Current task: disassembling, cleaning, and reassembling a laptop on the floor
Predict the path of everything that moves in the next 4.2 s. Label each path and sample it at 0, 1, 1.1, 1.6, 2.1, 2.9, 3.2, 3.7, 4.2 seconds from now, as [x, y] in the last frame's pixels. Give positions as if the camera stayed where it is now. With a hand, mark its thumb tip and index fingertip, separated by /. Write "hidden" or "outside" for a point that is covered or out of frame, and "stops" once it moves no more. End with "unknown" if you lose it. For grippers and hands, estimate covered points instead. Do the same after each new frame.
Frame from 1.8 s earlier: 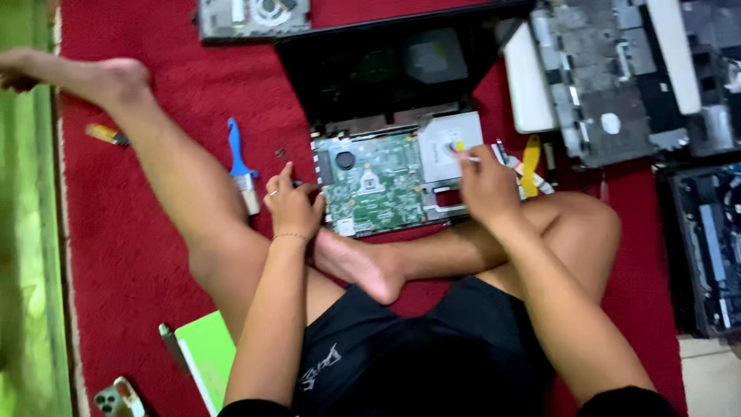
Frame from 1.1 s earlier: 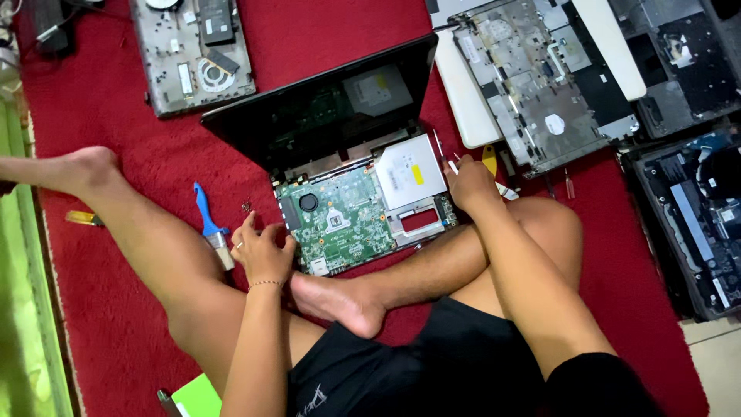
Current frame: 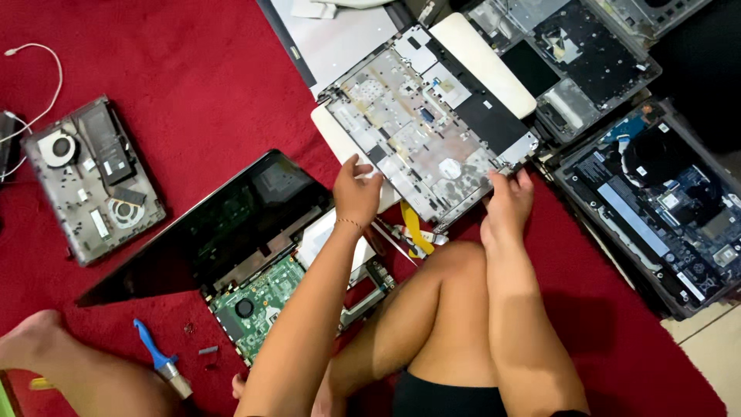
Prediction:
black laptop with stickers: [257, 261] [257, 261] [257, 261] [257, 261] [280, 251] [241, 273] stops
black and silver keyboard top cover: [428, 125] [384, 207] [349, 274] [293, 383] [266, 392] [266, 380] [288, 317] [295, 299] [295, 302]
left hand: [378, 176]/[356, 157] [204, 324]/[270, 256] [167, 370]/[248, 289] outside outside outside outside outside outside
right hand: [484, 165]/[516, 159] [483, 232]/[507, 205] [447, 323]/[443, 256] [327, 364]/[314, 336] [340, 259]/[350, 221] [321, 310]/[323, 295] [347, 259]/[347, 241] [350, 240]/[357, 218] [349, 248]/[357, 222]

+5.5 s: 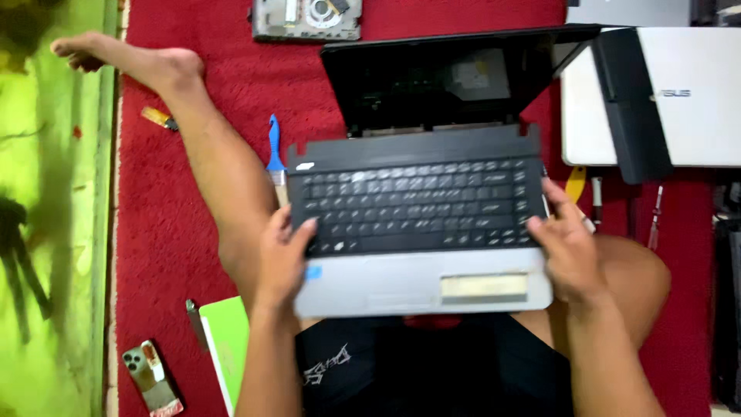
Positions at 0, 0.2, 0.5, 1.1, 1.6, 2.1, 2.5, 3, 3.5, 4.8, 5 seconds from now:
black laptop with stickers: [438, 110] [438, 110] [438, 110] [438, 110] [438, 110] [438, 110] [438, 110] [438, 135] [437, 137] [440, 130] [443, 127]
black and silver keyboard top cover: [419, 222] [334, 286] [336, 318] [341, 310] [341, 310] [317, 316] [310, 322] stops
blue-handled paintbrush: [277, 162] [277, 162] [277, 162] [268, 158] [385, 156] [406, 206] [405, 187] [463, 169] [432, 210] [397, 142] [387, 148]
left hand: [92, 36]/[66, 57] [226, 283]/[224, 310] [238, 325]/[227, 337] [269, 176]/[254, 143] [310, 180]/[295, 160] [334, 219]/[319, 208] [314, 218]/[297, 184] [373, 200]/[375, 194] [358, 200]/[370, 178] [355, 216]/[357, 165] [357, 218]/[362, 166]
right hand: [527, 225]/[537, 184] [435, 261]/[436, 226] [421, 280]/[425, 271] [289, 167]/[293, 150] [398, 169]/[407, 157] [409, 215]/[414, 207] [398, 192]/[406, 186] [457, 186]/[464, 175] [436, 225]/[440, 212] [396, 158]/[399, 149] [395, 160]/[400, 156]

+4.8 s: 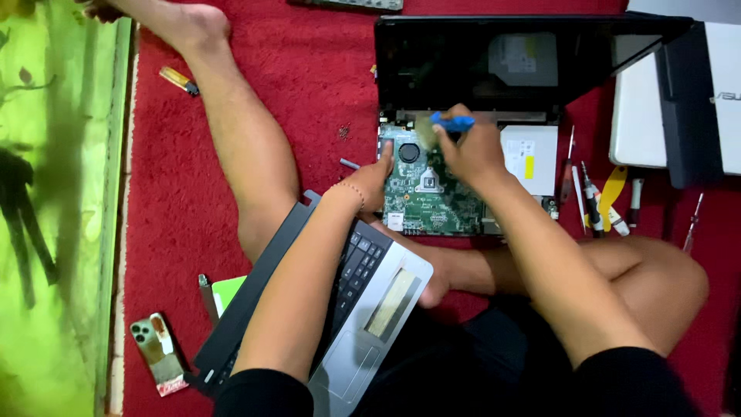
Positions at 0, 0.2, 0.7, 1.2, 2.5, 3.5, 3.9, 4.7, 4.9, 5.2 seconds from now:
black laptop with stickers: [480, 116] [483, 112] [474, 118] [471, 121] [465, 127] [473, 126] [486, 112] stops
black and silver keyboard top cover: [330, 310] [330, 310] [330, 310] [330, 310] [330, 310] [330, 310] [343, 291] [300, 318] [305, 313] [388, 245]
blue-handled paintbrush: [443, 125] [432, 131] [406, 138] [411, 131] [530, 196] [515, 182] [738, 134] [655, 135] stops
left hand: [381, 201]/[386, 147] [383, 203]/[391, 149] [387, 196]/[385, 145] [397, 192]/[392, 158] [386, 189]/[392, 156] [390, 173]/[398, 142] [288, 230]/[281, 203] [219, 395]/[208, 390] [235, 394]/[217, 391] [304, 281]/[278, 257]
right hand: [429, 143]/[433, 133] [428, 145]/[433, 141] [409, 148]/[415, 141] [409, 135]/[416, 126] [512, 204]/[519, 199] [511, 192]/[519, 192] [740, 133]/outside [524, 174]/[522, 156] [393, 239]/[381, 227] [487, 210]/[490, 200]

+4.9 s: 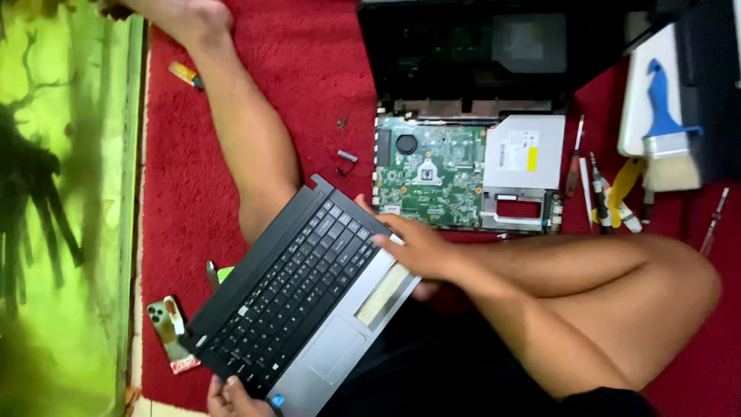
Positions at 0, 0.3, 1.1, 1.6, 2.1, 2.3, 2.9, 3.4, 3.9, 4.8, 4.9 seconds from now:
black and silver keyboard top cover: [299, 303] [378, 240] [470, 169] [467, 172] [468, 157] [471, 158] [464, 163] [479, 161] [481, 161] [469, 162] [465, 168]
left hand: [234, 377]/[218, 372] [294, 273]/[269, 248] [389, 172]/[373, 143] [391, 175]/[373, 141] [400, 219]/[394, 130] [407, 213]/[407, 129] [419, 198]/[429, 113] [419, 201]/[422, 119] [435, 219]/[430, 135] [395, 207]/[383, 154] [394, 206]/[383, 153]
right hand: [380, 234]/[370, 221] [480, 205]/[486, 195] [554, 179]/[576, 157] [546, 178]/[575, 156] [486, 215]/[519, 133] [489, 216]/[515, 134] [454, 186]/[472, 110] [504, 167]/[561, 108] [544, 226]/[564, 143] [498, 202]/[512, 127] [511, 126]/[541, 56]

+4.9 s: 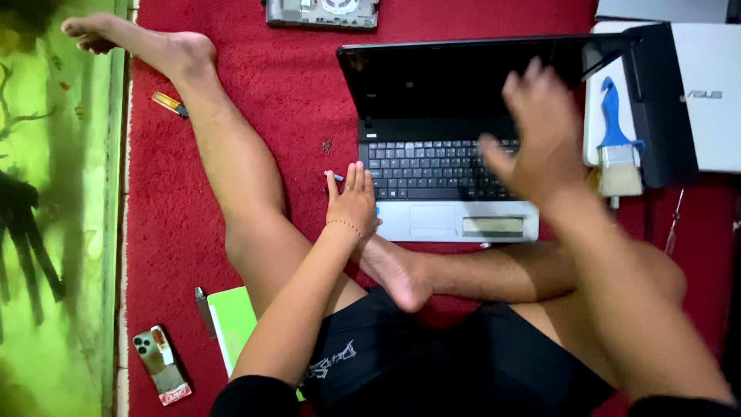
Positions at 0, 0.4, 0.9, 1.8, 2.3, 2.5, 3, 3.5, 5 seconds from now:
black laptop with stickers: [448, 127] [447, 149] [454, 178] [471, 189] [481, 165] [487, 103] [452, 148] [436, 165] [436, 162]
left hand: [381, 222]/[367, 173] [379, 223]/[365, 170] [352, 189]/[349, 177] [390, 219]/[378, 228] [378, 190]/[410, 197] [401, 196]/[412, 190] [375, 178]/[349, 170] [379, 168]/[350, 155] [380, 192]/[361, 156]
right hand: [484, 145]/[506, 84] [479, 103]/[480, 77] [459, 245]/[452, 225] [472, 250]/[430, 224] [470, 201]/[441, 177] [505, 168]/[529, 149] [481, 186]/[495, 181] [463, 216]/[460, 217] [509, 197]/[523, 160]

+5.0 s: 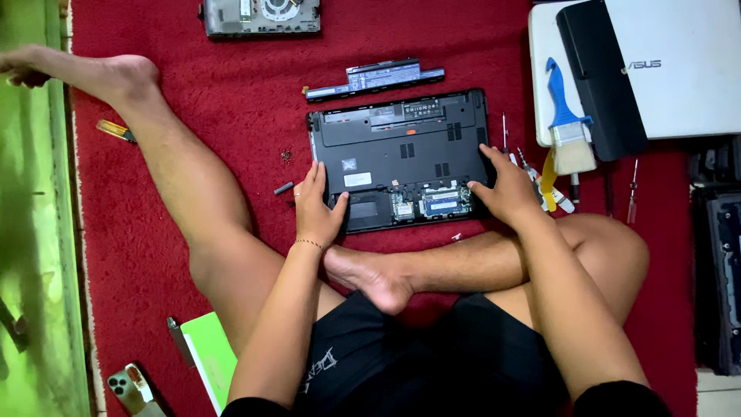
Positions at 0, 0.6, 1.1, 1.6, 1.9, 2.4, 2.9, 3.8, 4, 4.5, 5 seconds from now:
left hand: [346, 196]/[322, 162] [392, 206]/[395, 192] [369, 192]/[372, 184] [395, 211]/[395, 201] [397, 211]/[398, 204] [401, 208]/[399, 203] [402, 207]/[398, 201] [462, 207]/[457, 203] [460, 201]/[458, 203] [459, 199]/[454, 204] [456, 201]/[453, 206]
right hand: [474, 186]/[483, 148] [465, 207]/[467, 199] [464, 206]/[470, 202] [471, 203]/[475, 200] [470, 201]/[473, 198] [467, 203]/[472, 198] [467, 206]/[469, 197] [474, 203]/[473, 196] stops

